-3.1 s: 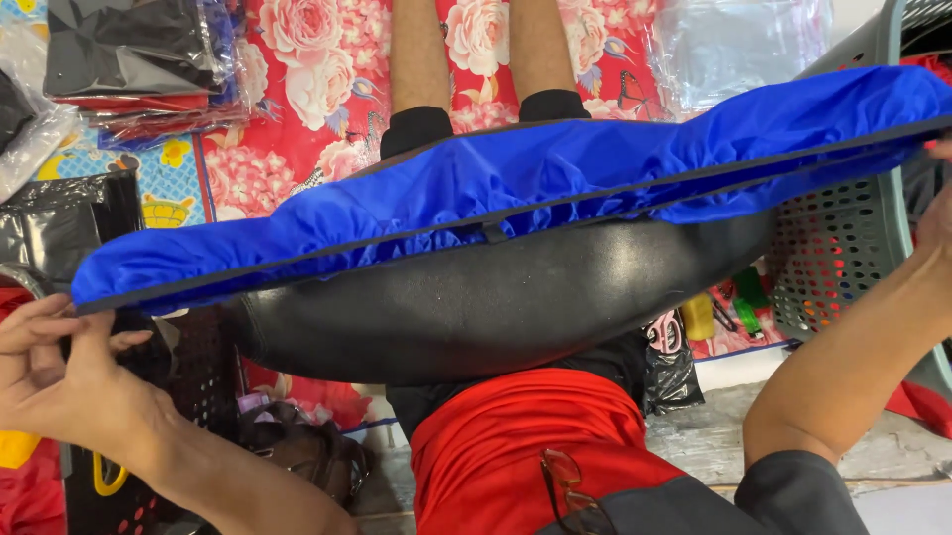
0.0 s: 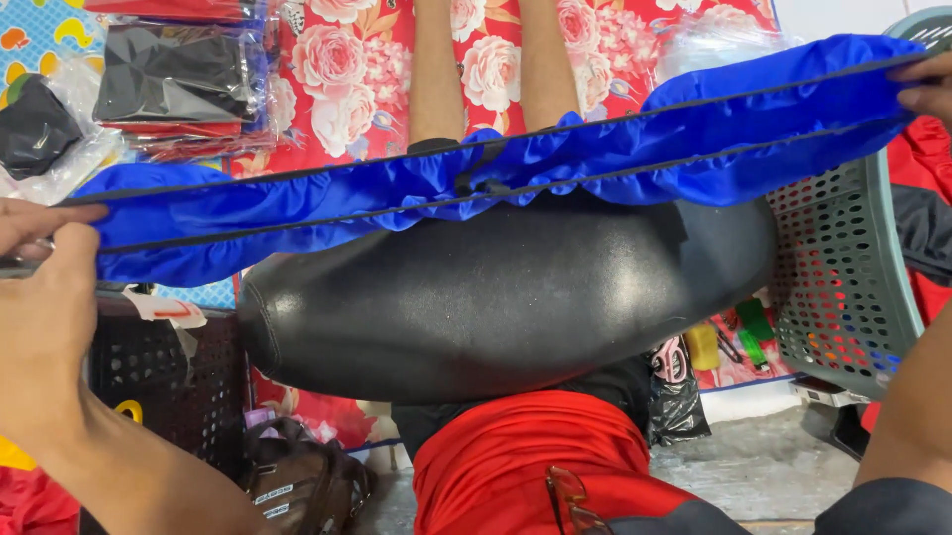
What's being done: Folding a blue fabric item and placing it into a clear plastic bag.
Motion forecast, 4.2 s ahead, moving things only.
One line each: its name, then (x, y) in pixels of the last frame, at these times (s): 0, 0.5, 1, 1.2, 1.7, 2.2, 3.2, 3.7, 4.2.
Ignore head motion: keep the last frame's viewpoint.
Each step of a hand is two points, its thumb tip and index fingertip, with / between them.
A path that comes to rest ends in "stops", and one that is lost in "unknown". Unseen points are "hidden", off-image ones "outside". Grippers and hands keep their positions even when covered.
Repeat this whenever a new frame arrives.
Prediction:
blue fabric seat cover: (498, 171) (498, 148) (523, 188) (531, 227) (524, 233) (526, 231) (525, 234) (522, 234) (517, 236)
left hand: (75, 239)/(96, 220) (59, 191)/(92, 178) (155, 358)/(129, 349) (264, 378)/(263, 367) (265, 389)/(252, 394) (275, 393)/(259, 393) (277, 388)/(263, 395) (282, 382)/(263, 393) (277, 391)/(248, 385)

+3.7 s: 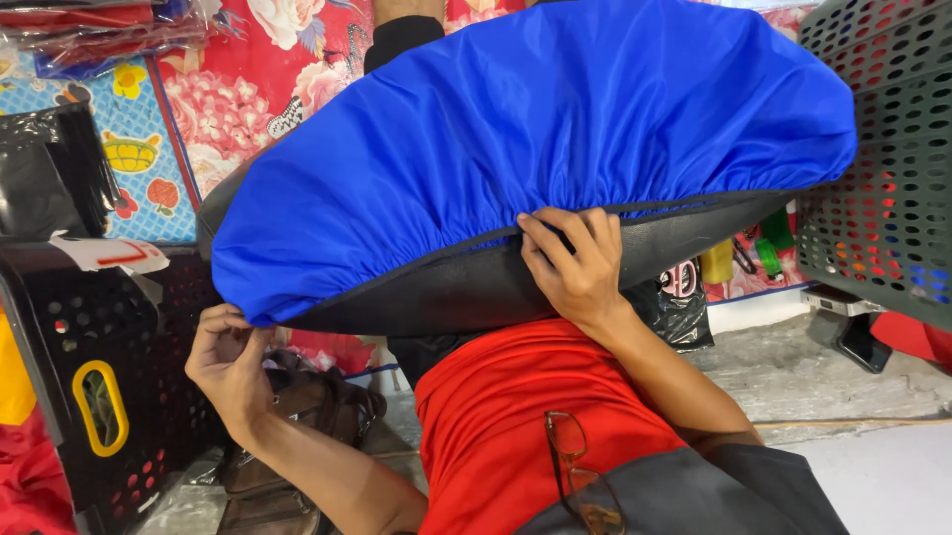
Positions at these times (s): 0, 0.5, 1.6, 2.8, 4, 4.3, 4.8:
blue fabric seat cover: (535, 134) (529, 137) (524, 134) (525, 133) (576, 125) (588, 108) (606, 111)
left hand: (270, 315)/(250, 327) (266, 324)/(232, 320) (232, 310)/(225, 329) (258, 328)/(238, 331) (407, 272)/(368, 273) (574, 191)/(555, 189) (488, 251)/(474, 240)
right hand: (533, 222)/(516, 219) (524, 243)/(512, 238) (506, 238)/(497, 243) (509, 244)/(501, 252) (441, 196)/(425, 154) (559, 233)/(567, 156) (638, 200)/(642, 184)

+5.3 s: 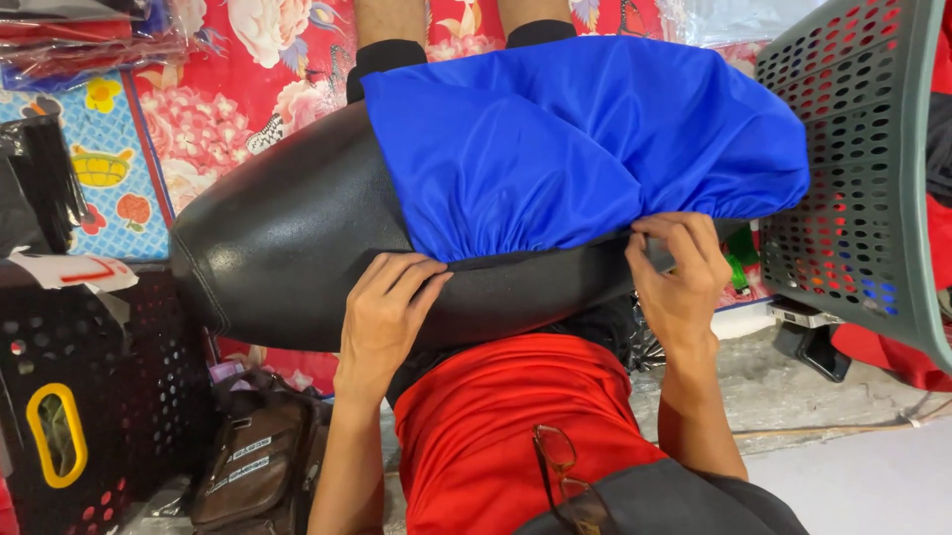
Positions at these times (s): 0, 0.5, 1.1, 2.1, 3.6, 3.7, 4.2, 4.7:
blue fabric seat cover: (580, 146) (587, 145) (602, 147) (599, 148) (592, 144) (595, 135) (565, 149) (576, 145)
left hand: (449, 271)/(445, 270) (421, 219)/(417, 215) (401, 98)/(401, 83) (386, 87)/(368, 113) (473, 159)/(476, 136) (546, 231)/(556, 205) (639, 263)/(650, 205) (635, 273)/(650, 211)
right hand: (641, 229)/(632, 225) (637, 231)/(633, 228) (638, 242)/(643, 228) (639, 240)/(643, 227) (635, 240)/(645, 225) (637, 243)/(650, 226) (779, 196)/(787, 200) (787, 186)/(776, 191)

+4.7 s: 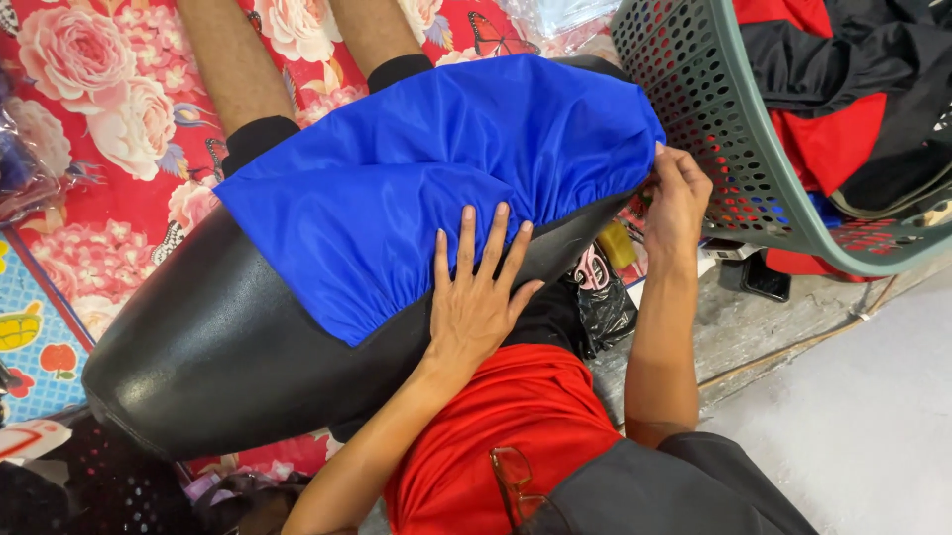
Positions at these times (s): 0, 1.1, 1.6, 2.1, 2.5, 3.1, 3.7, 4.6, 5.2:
blue fabric seat cover: (454, 175) (404, 190) (381, 203) (371, 214) (372, 207) (368, 217) (365, 220) (368, 223) (367, 208)
left hand: (544, 279)/(531, 221) (543, 287)/(525, 234) (525, 312)/(519, 289) (376, 344)/(326, 337) (380, 332)/(356, 320) (381, 335)/(374, 326) (364, 358)/(356, 347) (358, 350)/(356, 345) (369, 353)/(360, 343)
right hand: (660, 148)/(653, 155) (481, 255)/(491, 253) (373, 311)/(361, 308) (374, 341)/(381, 335) (434, 320)/(433, 317) (513, 240)/(516, 227) (515, 257)/(505, 239) (491, 295)/(491, 286) (362, 317)/(326, 262)

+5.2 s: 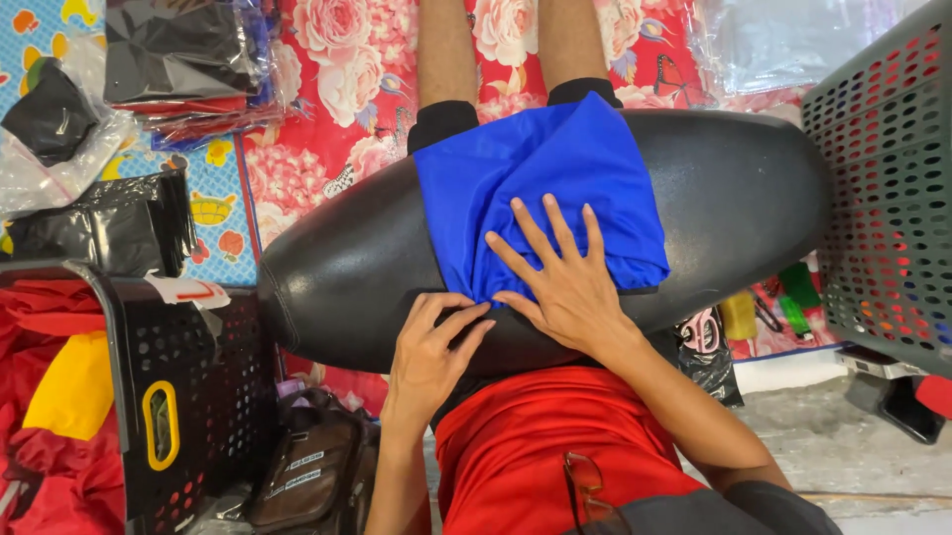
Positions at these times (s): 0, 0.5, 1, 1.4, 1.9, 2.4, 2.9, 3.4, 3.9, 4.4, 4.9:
blue fabric seat cover: (538, 196) (549, 192) (552, 196) (552, 189) (541, 197) (541, 197) (538, 196) (529, 201) (528, 210) (527, 215) (495, 231)
left hand: (492, 321)/(488, 309) (553, 134)/(534, 111) (596, 98)/(584, 111) (570, 70)/(565, 54) (503, 112)/(491, 120) (458, 137)/(445, 142) (477, 142)/(476, 122) (494, 312)/(489, 301) (467, 322)/(480, 305) (472, 330)/(484, 321) (574, 345)/(573, 319)
right hand: (495, 289)/(487, 230) (494, 292)/(487, 233) (496, 293)/(492, 234) (497, 292)/(494, 233) (498, 296)/(487, 237) (495, 295)/(486, 236) (493, 292)/(483, 233) (502, 290)/(507, 229) (651, 303)/(687, 255) (648, 268)/(685, 237) (599, 154)/(621, 143)

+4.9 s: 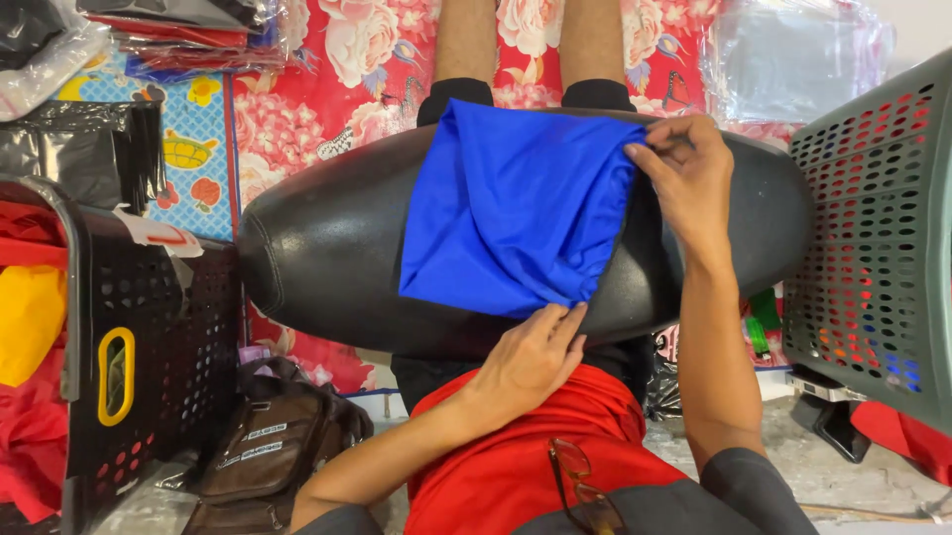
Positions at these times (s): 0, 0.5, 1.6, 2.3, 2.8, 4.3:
blue fabric seat cover: (518, 208) (527, 203) (526, 208) (526, 200) (525, 205) (557, 272)
left hand: (582, 331)/(585, 306) (590, 318)/(600, 289) (429, 152)/(441, 132) (532, 274)/(536, 247) (540, 283)/(533, 255) (530, 291)/(571, 278)
right hand: (629, 147)/(653, 139) (650, 144)/(656, 124) (528, 315)/(544, 231) (553, 309)/(580, 229) (599, 307)/(604, 235) (675, 308)/(655, 278)

